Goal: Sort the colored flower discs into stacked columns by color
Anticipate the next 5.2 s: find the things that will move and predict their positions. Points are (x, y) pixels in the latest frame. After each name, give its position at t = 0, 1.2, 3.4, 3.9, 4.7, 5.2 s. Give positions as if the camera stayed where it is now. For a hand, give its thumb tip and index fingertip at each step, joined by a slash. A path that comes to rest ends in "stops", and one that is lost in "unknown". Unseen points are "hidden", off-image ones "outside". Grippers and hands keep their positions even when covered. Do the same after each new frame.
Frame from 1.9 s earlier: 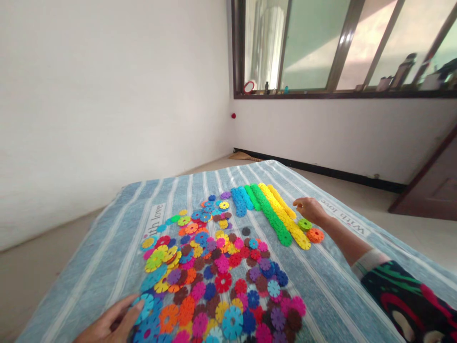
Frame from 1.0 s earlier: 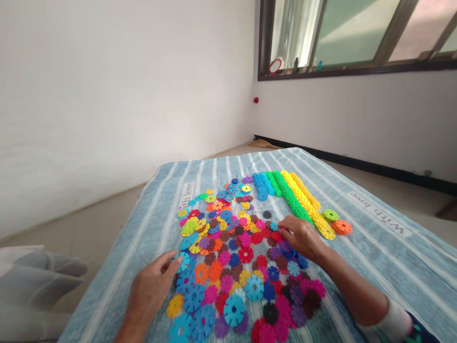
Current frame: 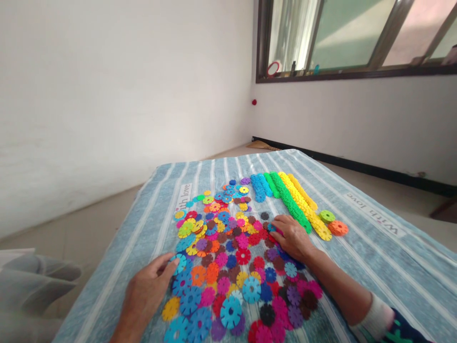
small blue flower disc: (271, 228) (270, 193) hidden hidden hidden hidden
medium blue flower disc: (283, 248) (283, 248) (283, 248) (283, 248) (281, 246) (265, 198)
right hand: (271, 232)/(270, 231) (270, 192)/(270, 196) (288, 254)/(283, 244) (279, 237)/(271, 223) (286, 251)/(285, 245) (268, 199)/(268, 202)

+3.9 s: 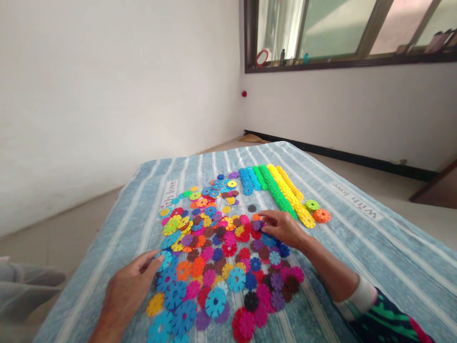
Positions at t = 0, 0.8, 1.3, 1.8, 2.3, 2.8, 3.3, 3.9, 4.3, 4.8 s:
medium blue flower disc: (269, 241) (266, 238) (250, 192) (249, 198) stops
left hand: (159, 256)/(159, 255) (158, 254)/(159, 254) (157, 257)/(160, 256) (159, 259)/(162, 255) (161, 261)/(164, 257) (163, 261)/(165, 257) (163, 263)/(166, 258) (162, 266)/(167, 260) (160, 266)/(165, 259) (154, 267)/(160, 257)
right hand: (264, 229)/(257, 217) (271, 243)/(270, 237) (254, 193)/(254, 196) (253, 190)/(251, 191) (250, 233)/(251, 240) (236, 286)/(235, 275) (239, 298)/(236, 282) (237, 295)/(233, 282) (237, 296)/(233, 282) (236, 295)/(229, 282)

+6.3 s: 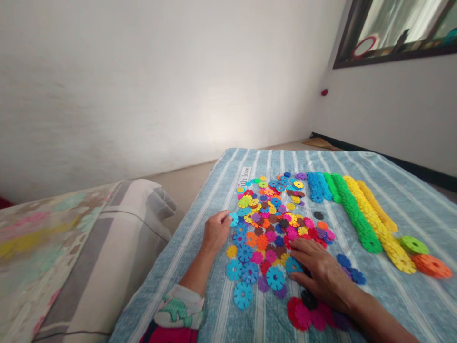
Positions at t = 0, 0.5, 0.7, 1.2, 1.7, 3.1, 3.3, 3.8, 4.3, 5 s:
blue flower disc: hidden hidden hidden hidden hidden (255, 266) (257, 261) (283, 226) (318, 194) (317, 197)
large light blue flower disc: (275, 277) (275, 277) (275, 277) (276, 279) (243, 294) stops
right hand: (292, 273)/(286, 256) (290, 266)/(287, 271) (276, 275)/(275, 282) (277, 288)/(268, 264) (247, 305)/(248, 303) (258, 271)/(255, 262) (262, 264)/(259, 260) (287, 233)/(284, 236) (323, 193)/(318, 194) (292, 216)/(290, 217)

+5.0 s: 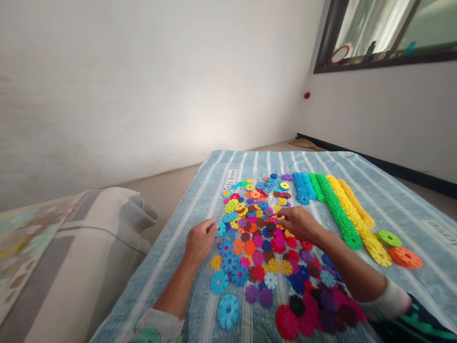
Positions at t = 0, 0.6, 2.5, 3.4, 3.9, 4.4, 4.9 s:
blue flower disc: (239, 276) (233, 272) (305, 196) (301, 193) (300, 192) (301, 192) (302, 196)
left hand: (216, 225)/(219, 221) (216, 224)/(218, 221) (234, 209)/(233, 208) (293, 195)/(296, 194) (292, 195)/(296, 190) stops
right hand: (280, 220)/(278, 221) (239, 285)/(242, 272) (307, 200)/(305, 198) stops

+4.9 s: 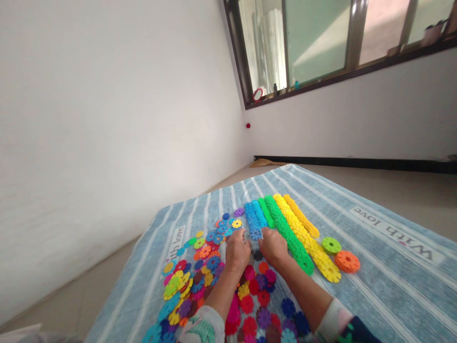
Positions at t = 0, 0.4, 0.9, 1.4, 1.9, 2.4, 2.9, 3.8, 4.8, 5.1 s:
large light blue flower disc: hidden hidden hidden (155, 340) (155, 340) (155, 340) (155, 340) hidden (228, 329) (231, 328)
left hand: (245, 242)/(248, 232) (214, 273)/(218, 261) (161, 335)/(165, 323) outside outside outside unknown
right hand: (263, 239)/(263, 237) (262, 257)/(262, 255) (271, 316)/(275, 327) (273, 318)/(278, 332) (272, 321)/(275, 336) (270, 320)/(273, 332) (270, 323)/(273, 333) (275, 341)/(271, 338) (280, 340)/(273, 336) (278, 338)/(275, 337)

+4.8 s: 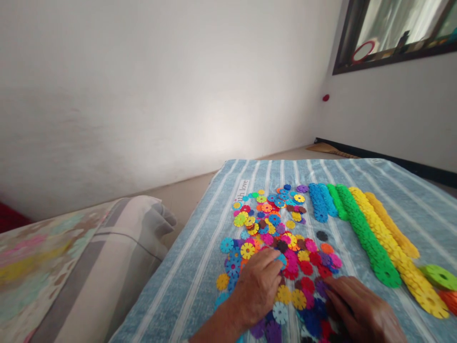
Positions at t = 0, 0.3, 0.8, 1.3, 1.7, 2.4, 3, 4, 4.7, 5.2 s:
large light blue flower disc: (281, 261) (280, 262) (297, 270) stops
large yellow flower disc: (248, 251) (263, 264) (299, 294) (293, 292) stops
left hand: (276, 274)/(283, 268) (275, 280)/(276, 259) (297, 302)/(305, 292) (262, 260)/(268, 259) (276, 254)/(275, 235) (296, 267)/(291, 246) (252, 233)/(257, 231) (273, 229)/(271, 229) (282, 247)/(284, 238) (249, 255)/(253, 248)

